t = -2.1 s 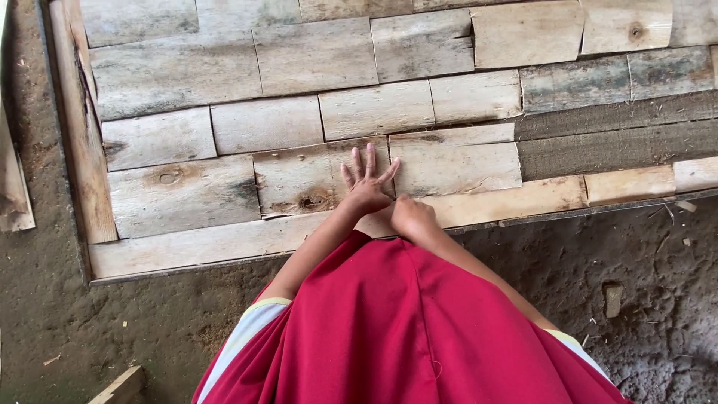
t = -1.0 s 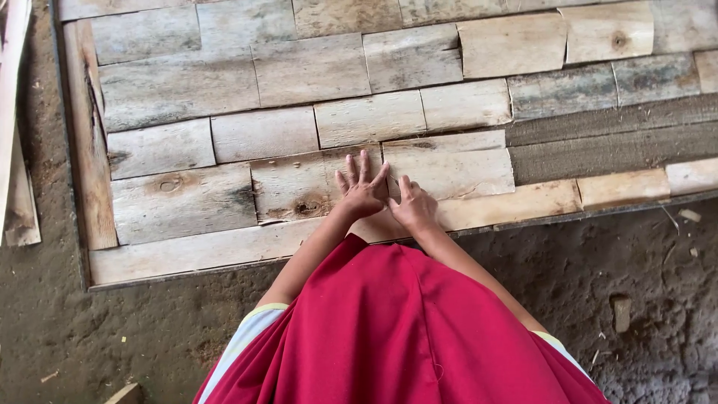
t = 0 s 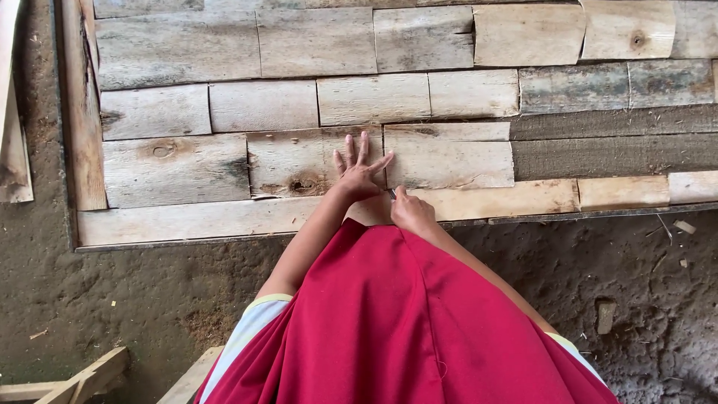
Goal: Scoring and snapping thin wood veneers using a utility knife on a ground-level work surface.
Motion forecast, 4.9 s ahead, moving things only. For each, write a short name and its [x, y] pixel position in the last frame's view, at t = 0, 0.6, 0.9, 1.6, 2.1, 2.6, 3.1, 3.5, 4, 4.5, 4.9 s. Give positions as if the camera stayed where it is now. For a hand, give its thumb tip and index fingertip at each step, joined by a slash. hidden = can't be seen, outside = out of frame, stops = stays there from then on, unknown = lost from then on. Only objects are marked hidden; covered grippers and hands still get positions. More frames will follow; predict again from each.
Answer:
red utility knife: [394, 196] [396, 198] [397, 199] [399, 198] [418, 197] [469, 185] [477, 187] [512, 197] [532, 224] [418, 228] [416, 214]
pale wood veneer piece with a dark knot: [448, 156] [448, 156] [448, 156] [448, 156] [448, 156] [448, 156] [450, 166] [450, 172] [449, 171] [331, 148] [421, 149]
left hand: [380, 190]/[390, 153] [383, 191]/[396, 155] [389, 196]/[398, 157] [386, 195]/[392, 152] [389, 198]/[390, 153] [377, 193]/[389, 166] [383, 188]/[383, 180] [384, 198]/[381, 186] [408, 209]/[382, 189] [379, 197]/[375, 187] [386, 207]/[383, 189]
right hand: [393, 203]/[400, 200] [390, 197]/[399, 202] [401, 205]/[404, 206] [400, 209]/[404, 206] [411, 205]/[419, 197] [461, 191]/[467, 183] [469, 193]/[475, 185] [507, 195]/[516, 187] [514, 194]/[515, 184] [404, 206]/[405, 205] [381, 211]/[404, 194]

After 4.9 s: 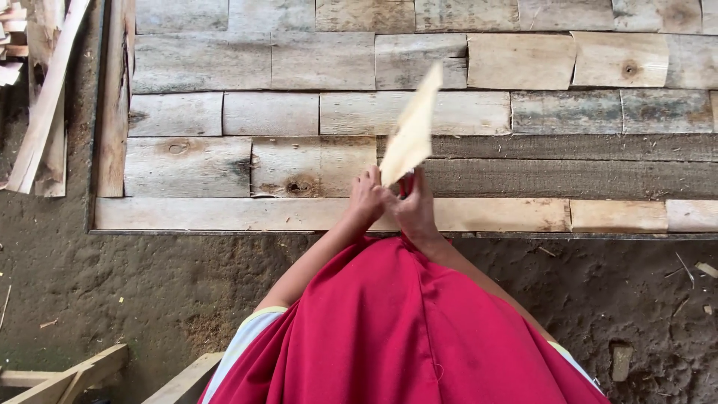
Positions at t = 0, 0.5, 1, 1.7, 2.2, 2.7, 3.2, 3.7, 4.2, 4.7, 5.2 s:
red utility knife: [407, 185] [449, 217] [430, 232] [490, 185] [497, 179] [501, 179] [501, 182] [489, 186] [459, 187] [424, 178] [416, 178]
pale wood veneer piece with a dark knot: [412, 129] [450, 161] [425, 167] [419, 160] [425, 156] [428, 156] [427, 156] [416, 161] [389, 158] [385, 152] [385, 152]
left hand: [380, 196]/[378, 180] [371, 202]/[372, 163] [378, 199]/[375, 170] [363, 191]/[355, 162] [355, 176]/[364, 165] [361, 185]/[369, 170] [358, 187]/[370, 174] [350, 183]/[350, 169] [410, 188]/[408, 155] [406, 196]/[399, 156] unknown
right hand: [374, 181]/[396, 166] [451, 186]/[464, 190] [414, 211]/[418, 216] [474, 174]/[481, 174] [480, 170]/[488, 168] [482, 171]/[491, 168] [482, 174]/[491, 170] [472, 179]/[482, 175] [450, 179]/[455, 174] [415, 173]/[423, 170] [405, 173]/[418, 170]

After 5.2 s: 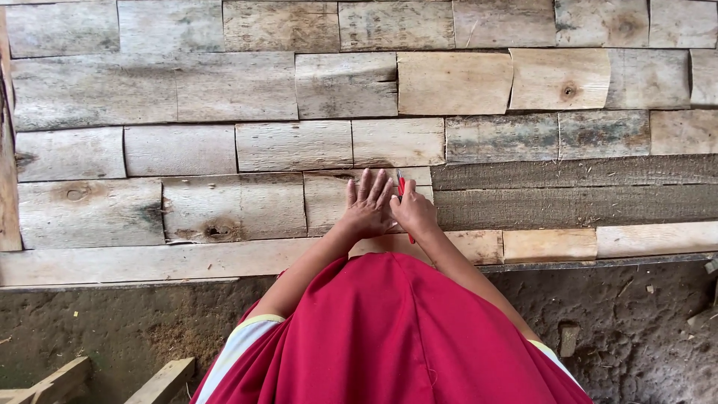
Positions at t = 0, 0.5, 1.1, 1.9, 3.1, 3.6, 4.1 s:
red utility knife: [405, 203] [404, 202] [403, 199] [404, 202] [404, 213] [404, 230] [404, 231]
right hand: [394, 199]/[407, 193] [393, 195]/[405, 188] [392, 193]/[402, 186] [394, 196]/[405, 190] [397, 222]/[407, 215] [400, 239]/[410, 232] [402, 243]/[412, 237]

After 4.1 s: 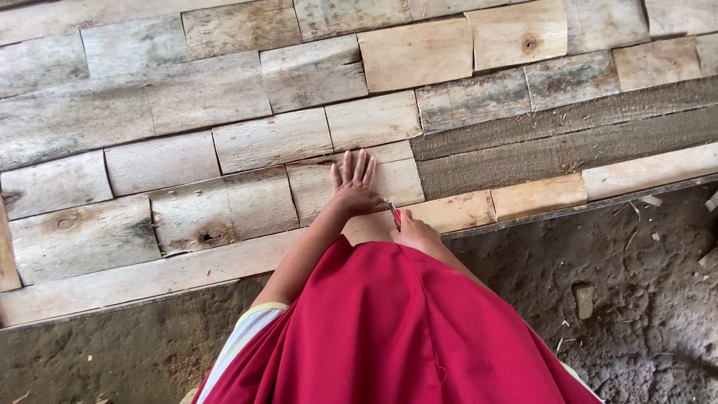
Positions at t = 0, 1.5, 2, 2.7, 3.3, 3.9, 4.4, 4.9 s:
red utility knife: [397, 219] [392, 186] [395, 192] [392, 191] [395, 191] [395, 192] [395, 210] [401, 210]
right hand: [396, 230]/[406, 224] [381, 179]/[391, 172] [386, 189]/[395, 183] [388, 199]/[397, 191] [388, 194]/[397, 188] [390, 200]/[399, 193] [391, 220]/[401, 215] [398, 220]/[408, 215]

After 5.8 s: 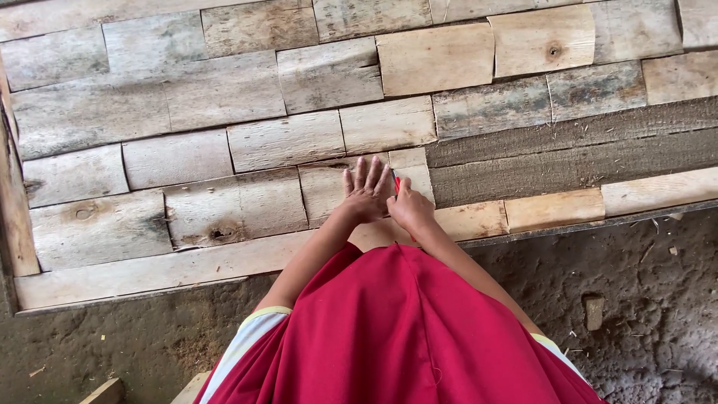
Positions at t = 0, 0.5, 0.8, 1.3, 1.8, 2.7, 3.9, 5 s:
red utility knife: [399, 193] [405, 203] [403, 207] [403, 214] [403, 218] [437, 179] [407, 218] [407, 216]
right hand: [393, 198]/[404, 191] [396, 202]/[406, 195] [401, 219]/[410, 213] [402, 224]/[411, 217] [400, 232]/[410, 225] [426, 182]/[435, 173] [401, 226]/[412, 222] [404, 223]/[411, 220]

